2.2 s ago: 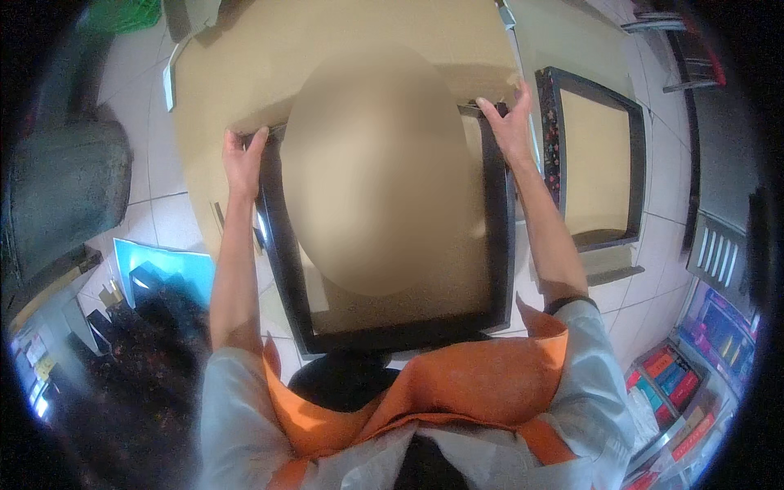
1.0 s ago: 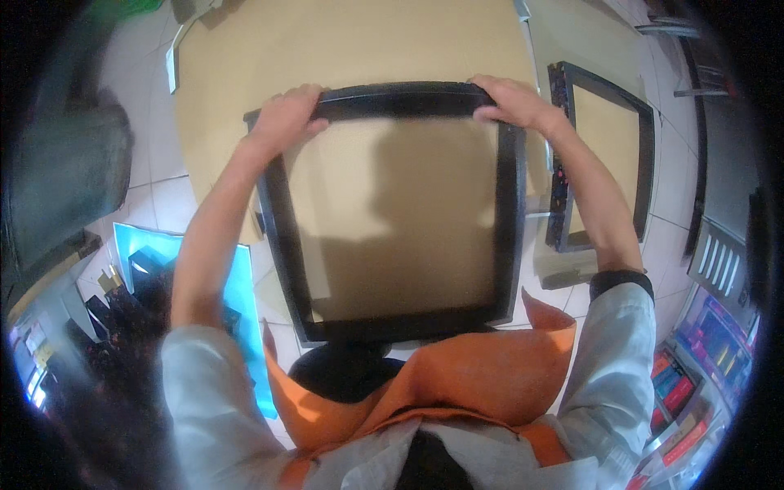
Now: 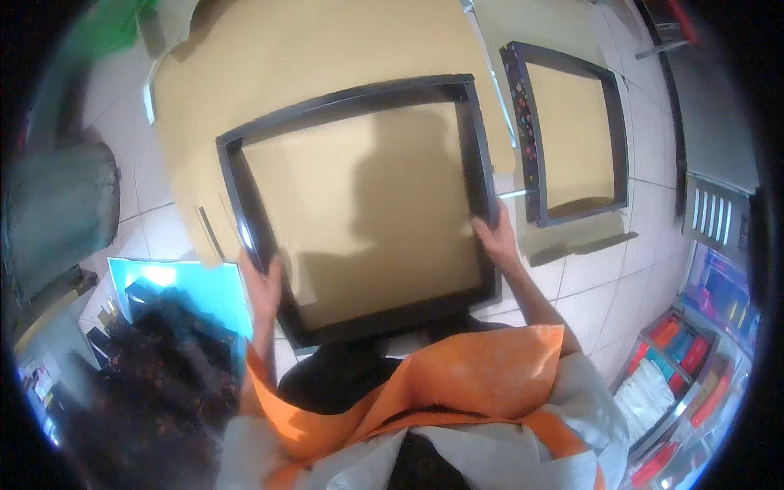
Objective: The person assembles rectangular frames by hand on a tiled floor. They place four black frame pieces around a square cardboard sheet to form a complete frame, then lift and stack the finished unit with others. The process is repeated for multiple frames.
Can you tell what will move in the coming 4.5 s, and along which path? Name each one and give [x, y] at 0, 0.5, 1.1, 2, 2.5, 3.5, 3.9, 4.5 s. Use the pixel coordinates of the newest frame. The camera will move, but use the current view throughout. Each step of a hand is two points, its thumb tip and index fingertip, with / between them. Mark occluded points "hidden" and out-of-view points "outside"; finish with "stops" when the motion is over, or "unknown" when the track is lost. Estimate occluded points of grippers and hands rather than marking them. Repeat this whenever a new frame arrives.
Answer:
black-rimmed cardboard tray: [365, 206] [364, 206] [373, 210] [393, 147] [587, 121] [585, 133] stops
black-rimmed cardboard tray: [306, 61] [306, 61] [306, 61] [306, 61] [306, 61] [290, 99] [282, 98] [256, 134]
left hand: [278, 258]/[249, 237] [274, 125]/[271, 93] [276, 121]/[278, 113] [289, 267]/[281, 258] [330, 187]/[333, 171] [192, 201]/[196, 206] [170, 209]/[178, 214] [171, 252]/[176, 252]
right hand: [475, 221]/[495, 195] [453, 92]/[444, 68] [455, 87]/[450, 75] [504, 254]/[510, 238] [630, 227]/[622, 221] [487, 65]/[495, 80] [463, 118]/[479, 130] [464, 130]/[474, 117]

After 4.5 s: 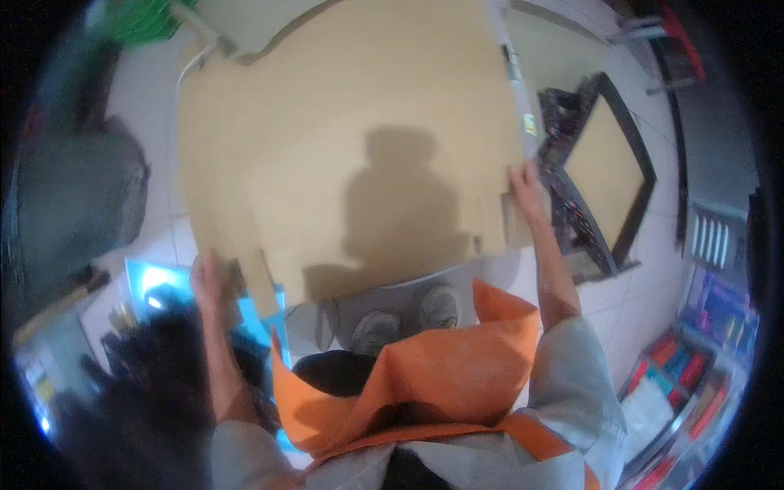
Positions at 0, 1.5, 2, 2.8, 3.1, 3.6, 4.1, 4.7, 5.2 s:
black-rimmed cardboard tray: [355, 153] [369, 186] [370, 197] [365, 220] [376, 219] [384, 220] [374, 204] [352, 206] [354, 214]
left hand: [215, 256]/[218, 255] [270, 247]/[246, 234] [263, 253]/[243, 239] [291, 322]/[302, 291] [278, 318]/[292, 293] [281, 315]/[293, 289] [338, 276]/[340, 265] [399, 273]/[438, 269] [391, 276]/[424, 269]
right hand: [513, 169]/[520, 157] [497, 216]/[511, 196] [502, 210]/[511, 194] [507, 216]/[498, 202] [535, 250]/[509, 232] [531, 240]/[514, 229] [473, 236]/[465, 230] [459, 256]/[455, 252] [504, 284]/[497, 277]

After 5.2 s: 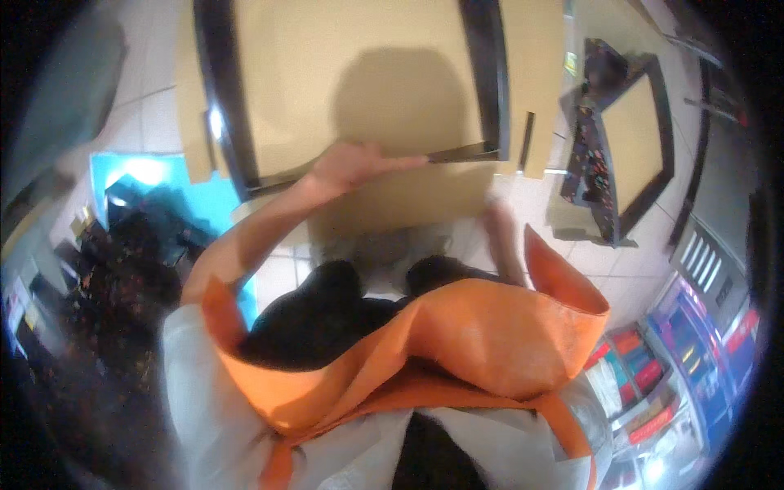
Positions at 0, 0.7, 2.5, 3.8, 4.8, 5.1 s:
black-rimmed cardboard tray: [355, 67] [344, 53] [380, 89] [386, 114] stops
left hand: [382, 166]/[424, 162] [372, 156]/[405, 150] outside [277, 9]/[269, 12] [263, 18]/[248, 11] [247, 36]/[243, 23]
right hand: [503, 206]/[495, 198] [455, 166]/[438, 149] [514, 8]/[543, 8] [495, 21]/[491, 8] [489, 7]/[514, 2] [515, 31]/[513, 11]

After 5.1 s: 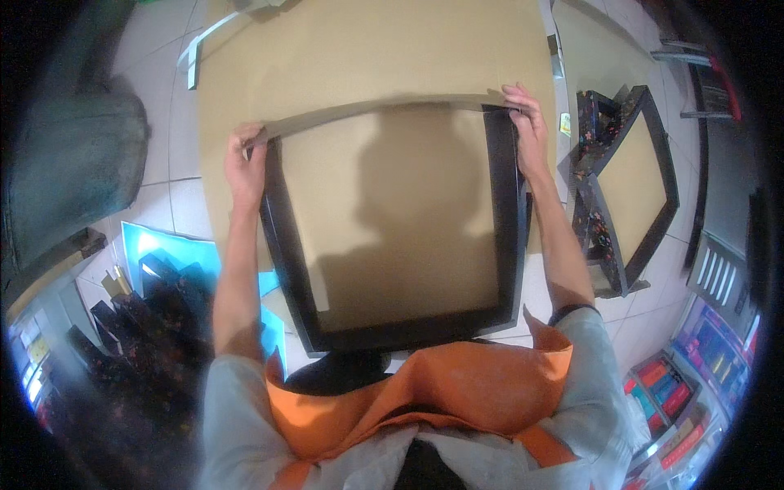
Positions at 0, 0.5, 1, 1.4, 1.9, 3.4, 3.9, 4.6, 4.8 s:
black-rimmed cardboard tray: [394, 218] [402, 231] [398, 223] [393, 222] [391, 222] [400, 223] [654, 176] [656, 216] [656, 216]
black-rimmed cardboard tray: [374, 61] [374, 61] [374, 61] [374, 61] [374, 61] [374, 61] [374, 61] [389, 112] [382, 120]
left hand: [264, 141]/[258, 129] [282, 162]/[288, 118] [303, 130]/[305, 108] [263, 143]/[267, 129] [266, 173]/[240, 146] [296, 313]/[280, 295] [435, 239]/[438, 181] [253, 187]/[223, 180] [239, 175]/[219, 178]
right hand: [511, 116]/[507, 95] [497, 132]/[479, 95] [477, 105]/[480, 98] [495, 104]/[487, 92] [498, 135]/[519, 108] [489, 310]/[500, 291] [611, 296]/[610, 287] [534, 262]/[544, 245] [542, 144]/[565, 133]

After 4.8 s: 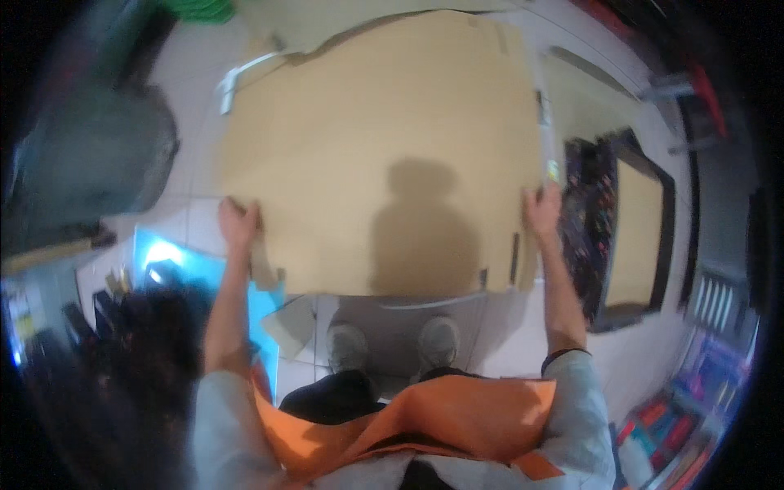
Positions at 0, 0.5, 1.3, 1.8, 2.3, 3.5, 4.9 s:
black-rimmed cardboard tray: [386, 165] [368, 175] [380, 206] [403, 214] [400, 210] [410, 214] [390, 206]
left hand: [255, 203]/[236, 202] [223, 203]/[217, 199] [257, 299]/[256, 295] [284, 265]/[273, 248] [304, 270]/[299, 238] [331, 287]/[323, 281] [394, 287]/[434, 288]
right hand: [527, 190]/[548, 179] [528, 182]/[532, 177] [531, 258]/[544, 233] [530, 251]/[534, 241] [513, 243]/[529, 221] [523, 277]/[515, 265] [503, 318]/[504, 314]

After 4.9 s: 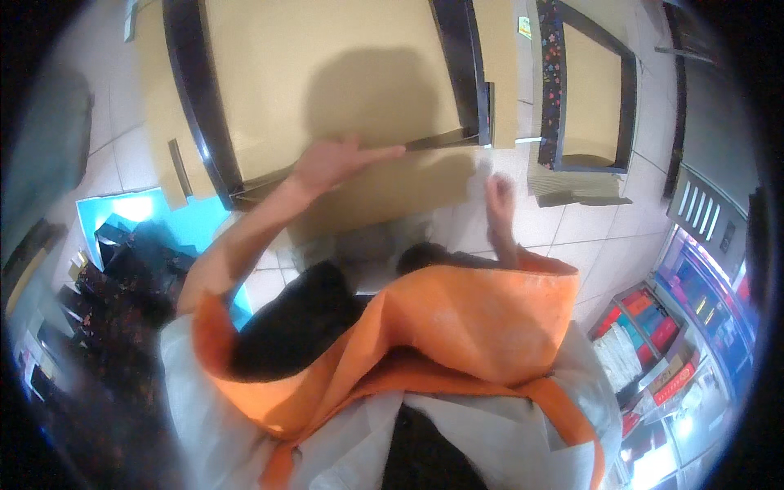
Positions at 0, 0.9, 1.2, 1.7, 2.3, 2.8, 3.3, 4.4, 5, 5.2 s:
black-rimmed cardboard tray: [331, 67] [292, 67] [309, 52] [306, 31] [333, 110] [349, 119] [342, 124] stops
left hand: [349, 157]/[398, 151] [346, 127]/[356, 105] [310, 183]/[295, 148] [272, 170]/[245, 156] [244, 224]/[238, 214] [213, 59]/[213, 45] [210, 51]/[207, 60] [203, 58]/[186, 62] [198, 65]/[191, 60] [197, 62]/[193, 57]
right hand: [485, 183]/[486, 178] [419, 122]/[395, 108] [423, 124]/[418, 108] [446, 118]/[442, 90] [481, 164]/[486, 131] [451, 4]/outside outside outside stops

